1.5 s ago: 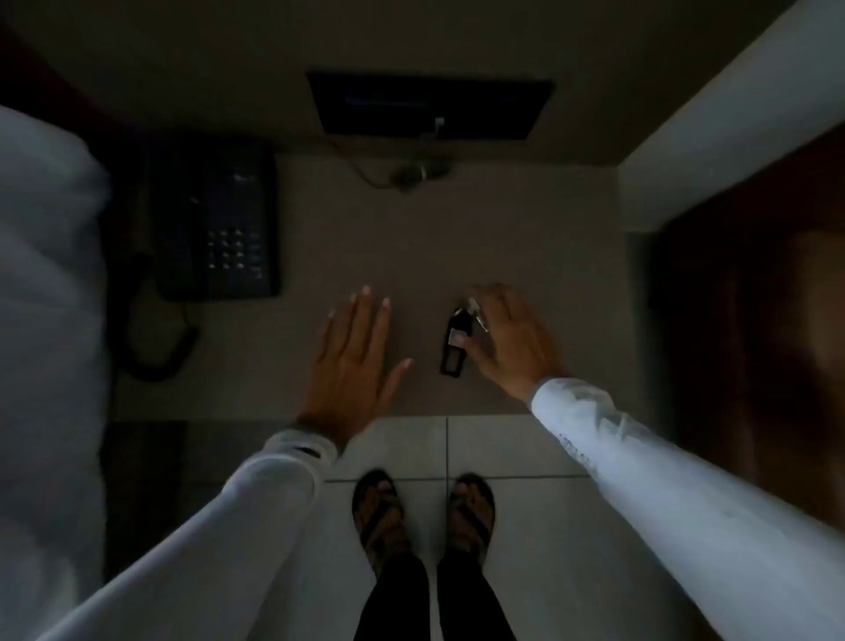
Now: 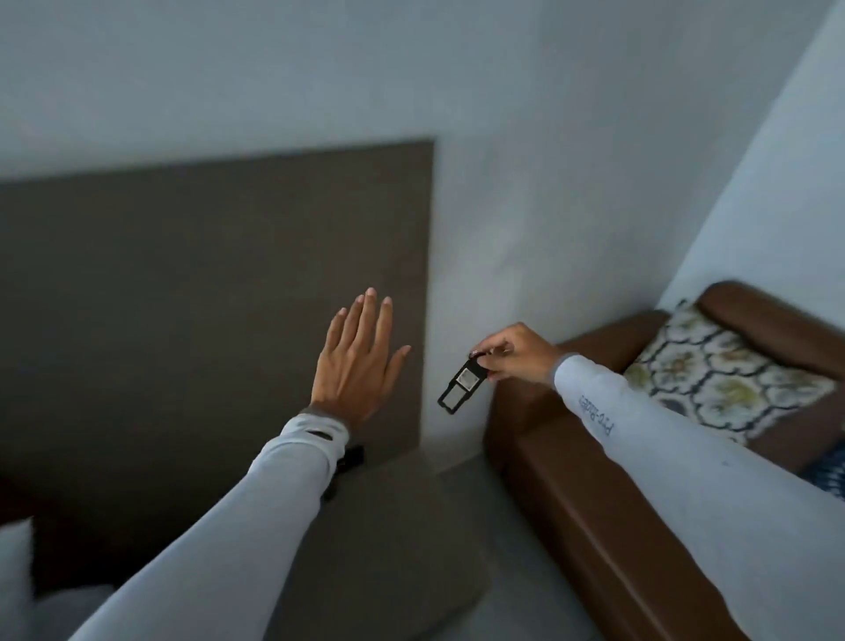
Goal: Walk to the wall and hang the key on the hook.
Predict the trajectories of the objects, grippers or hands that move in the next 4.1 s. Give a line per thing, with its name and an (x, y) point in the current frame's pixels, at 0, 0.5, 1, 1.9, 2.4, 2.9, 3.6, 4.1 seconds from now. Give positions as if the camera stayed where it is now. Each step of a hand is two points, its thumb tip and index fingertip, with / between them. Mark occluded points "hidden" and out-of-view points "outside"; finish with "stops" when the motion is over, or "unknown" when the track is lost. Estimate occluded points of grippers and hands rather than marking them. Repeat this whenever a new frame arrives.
key with black tag: (466, 381) outside hidden hidden hidden hidden hidden hidden
left hand: (403, 345)/(381, 303) outside unknown
right hand: (485, 365)/(476, 359) outside unknown

